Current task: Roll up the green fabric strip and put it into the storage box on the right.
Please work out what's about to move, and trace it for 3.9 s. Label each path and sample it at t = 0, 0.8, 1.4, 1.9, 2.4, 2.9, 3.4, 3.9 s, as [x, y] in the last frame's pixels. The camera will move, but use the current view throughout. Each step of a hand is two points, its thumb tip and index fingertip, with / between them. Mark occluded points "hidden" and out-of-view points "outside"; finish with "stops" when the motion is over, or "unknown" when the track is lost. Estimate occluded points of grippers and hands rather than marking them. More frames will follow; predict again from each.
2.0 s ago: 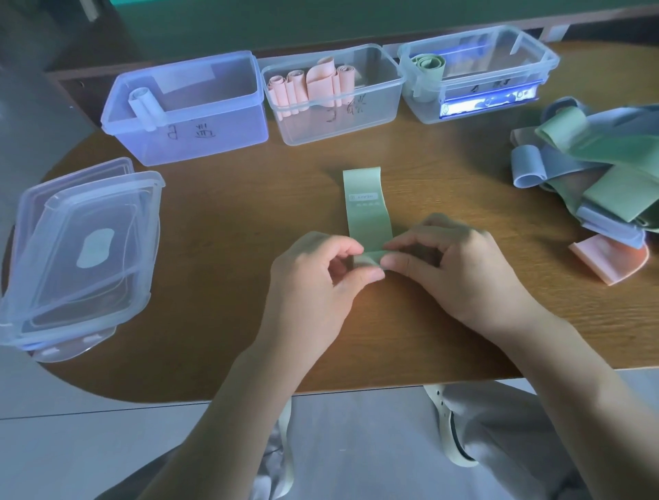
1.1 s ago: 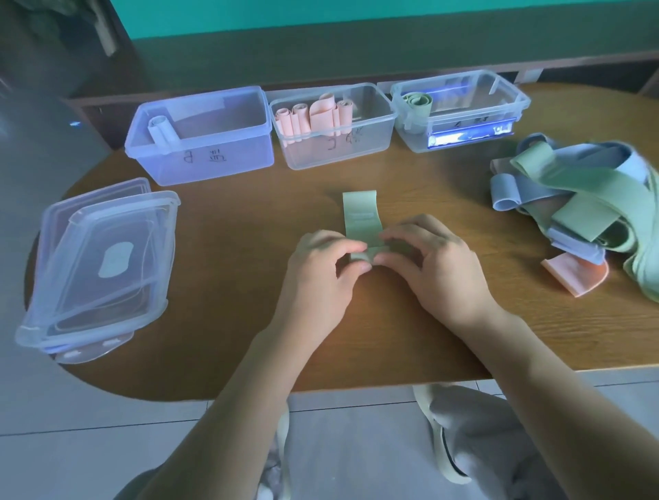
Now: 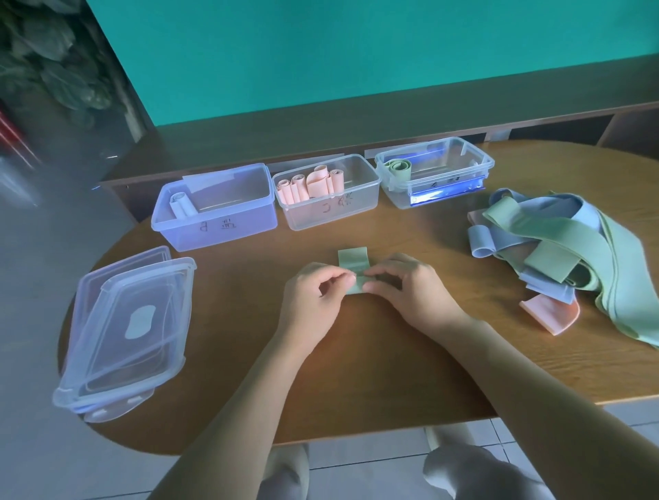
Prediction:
green fabric strip: [355, 270] [353, 261] [353, 258] [353, 252] [352, 245] [351, 237] [354, 230] [419, 201]
left hand: [351, 279]/[353, 276] [356, 273]/[347, 258] [346, 268]/[343, 250] [356, 262]/[342, 235] [349, 256]/[347, 240] [357, 244]/[353, 226] [353, 235]/[350, 222] [407, 214]/[406, 208]
right hand: [364, 286]/[366, 274] [365, 267]/[363, 258] [368, 258]/[363, 249] [365, 258]/[360, 240] [363, 243]/[361, 234] [362, 239]/[355, 224] [363, 237]/[361, 228] [432, 198]/[430, 194]

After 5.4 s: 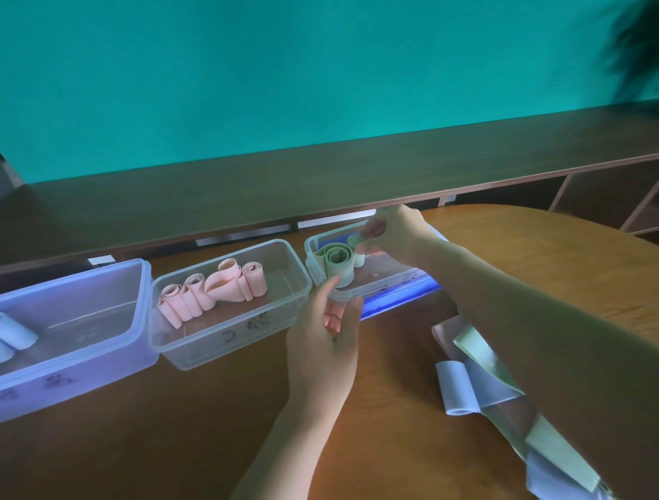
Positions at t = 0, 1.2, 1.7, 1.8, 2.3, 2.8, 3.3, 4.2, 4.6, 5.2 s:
green fabric strip: [492, 361] [492, 361] [492, 361] [492, 361] [492, 361] [492, 361] [492, 361] [527, 378] [546, 381] outside
left hand: [357, 298]/[341, 273] [357, 298]/[340, 272] [355, 299]/[339, 271] [354, 299]/[338, 269] [344, 318]/[300, 288] outside/[464, 465] outside/[580, 479] [585, 438]/[566, 407] [605, 427]/[605, 426] unknown
right hand: [358, 252]/[363, 238] [357, 248]/[361, 238] [361, 252]/[366, 236] [366, 248]/[370, 231] [418, 276]/[420, 261] outside outside [636, 437]/[643, 433] outside unknown

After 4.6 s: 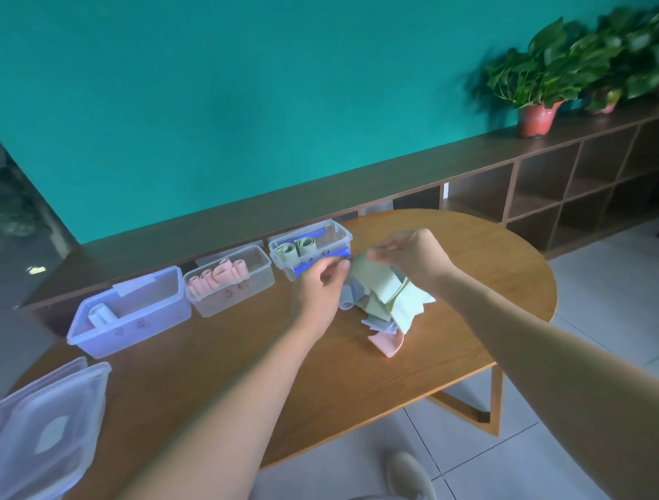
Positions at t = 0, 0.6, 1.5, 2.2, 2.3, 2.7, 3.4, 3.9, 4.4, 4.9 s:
green fabric strip: [383, 282] [312, 286] [175, 323] [223, 363] [234, 360] [232, 394] [259, 375] [252, 362] [252, 362] [241, 367]
left hand: [343, 260]/[347, 262] [251, 241]/[262, 254] [142, 279]/[124, 251] [121, 272]/[133, 265] [138, 273]/[150, 271] [165, 285]/[175, 281] [223, 301]/[227, 297] [230, 306]/[228, 294] [241, 356]/[241, 345] [254, 435]/[249, 427]
right hand: [367, 254]/[372, 252] [277, 254]/[285, 255] [177, 215]/[186, 264] [166, 282]/[174, 251] [171, 281]/[181, 263] [196, 280]/[201, 284] [242, 296]/[242, 291] [251, 300]/[256, 288] [256, 353]/[255, 344] [267, 423]/[264, 419]

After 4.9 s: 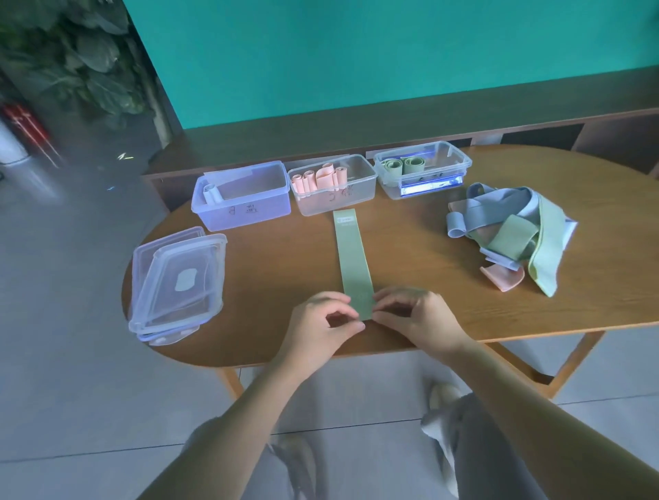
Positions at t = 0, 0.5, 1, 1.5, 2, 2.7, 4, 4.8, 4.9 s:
left hand: [363, 324]/[359, 316] [359, 322]/[357, 321] [359, 324]/[354, 320] [352, 314]/[346, 318] [352, 314]/[359, 315] [355, 314]/[355, 312] [354, 307]/[358, 306] [357, 306]/[356, 301] [355, 304]/[356, 299]
right hand: [374, 318]/[372, 314] [373, 325]/[375, 316] [372, 326]/[375, 321] [373, 318]/[379, 320] [369, 317]/[366, 314] [367, 316]/[368, 312] [370, 307]/[366, 308] [367, 299]/[371, 298] [367, 297]/[376, 292]

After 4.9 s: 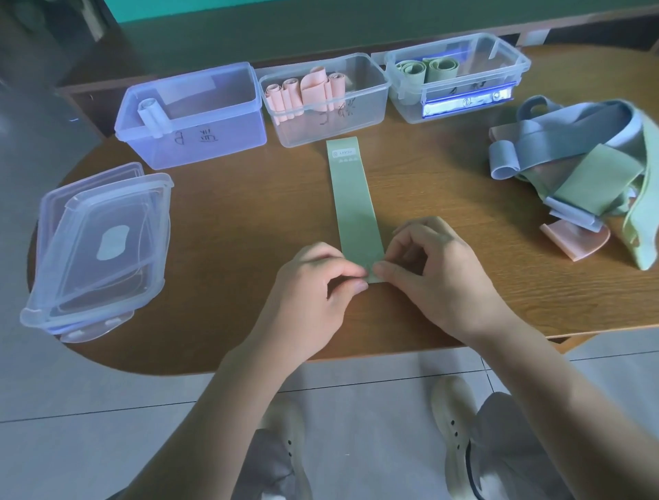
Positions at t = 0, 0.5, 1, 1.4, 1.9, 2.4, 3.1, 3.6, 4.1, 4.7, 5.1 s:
green fabric strip: [354, 208] [354, 206] [353, 205] [352, 202] [352, 195] [352, 194] [352, 189] [354, 197] [361, 227] [360, 220] [361, 215]
left hand: [359, 279]/[360, 271] [357, 270]/[359, 269] [357, 270]/[354, 259] [355, 259]/[356, 252] [361, 260]/[356, 254] [350, 242]/[351, 243] [353, 245]/[350, 227] [349, 250]/[347, 241] [351, 278]/[354, 273] [360, 276]/[356, 262] [356, 259]/[351, 247]
right hand: [377, 268]/[390, 262] [378, 277]/[376, 269] [376, 258]/[382, 255] [374, 265]/[373, 256] [373, 251]/[379, 243] [373, 244]/[373, 236] [373, 237]/[368, 226] [380, 244]/[374, 234] [387, 273]/[379, 265] [386, 253]/[380, 255] [381, 261]/[378, 252]

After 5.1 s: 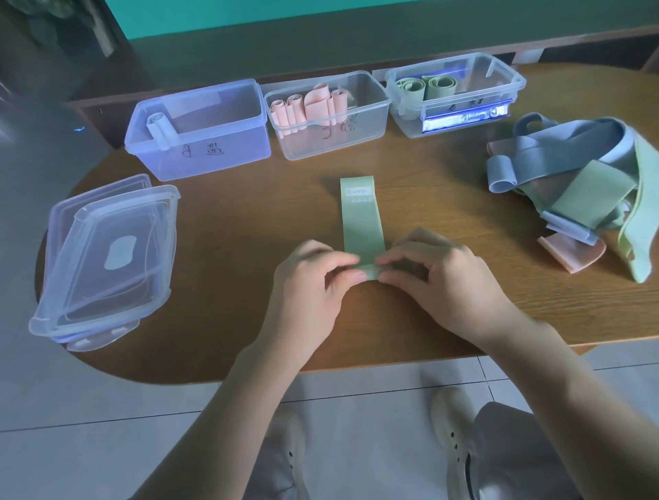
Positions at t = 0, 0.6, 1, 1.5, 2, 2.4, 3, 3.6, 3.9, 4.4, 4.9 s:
green fabric strip: [362, 228] [362, 221] [361, 219] [360, 214] [359, 208] [359, 203] [359, 197] [358, 190] [357, 188] [359, 182] [361, 179]
left hand: [358, 270]/[353, 258] [358, 258]/[355, 249] [357, 247]/[354, 246] [354, 248]/[348, 231] [360, 243]/[351, 223] [360, 227]/[349, 210] [350, 207]/[345, 202] [349, 211]/[345, 191] [358, 206]/[348, 190] [346, 186]/[346, 172] [349, 177]/[345, 166]
right hand: [382, 273]/[379, 264] [379, 261]/[377, 251] [378, 251]/[376, 239] [376, 249]/[372, 235] [377, 234]/[373, 227] [375, 229]/[371, 216] [373, 219]/[369, 203] [377, 201]/[368, 188] [376, 191]/[369, 182] [372, 186]/[369, 173] [367, 190]/[367, 170]

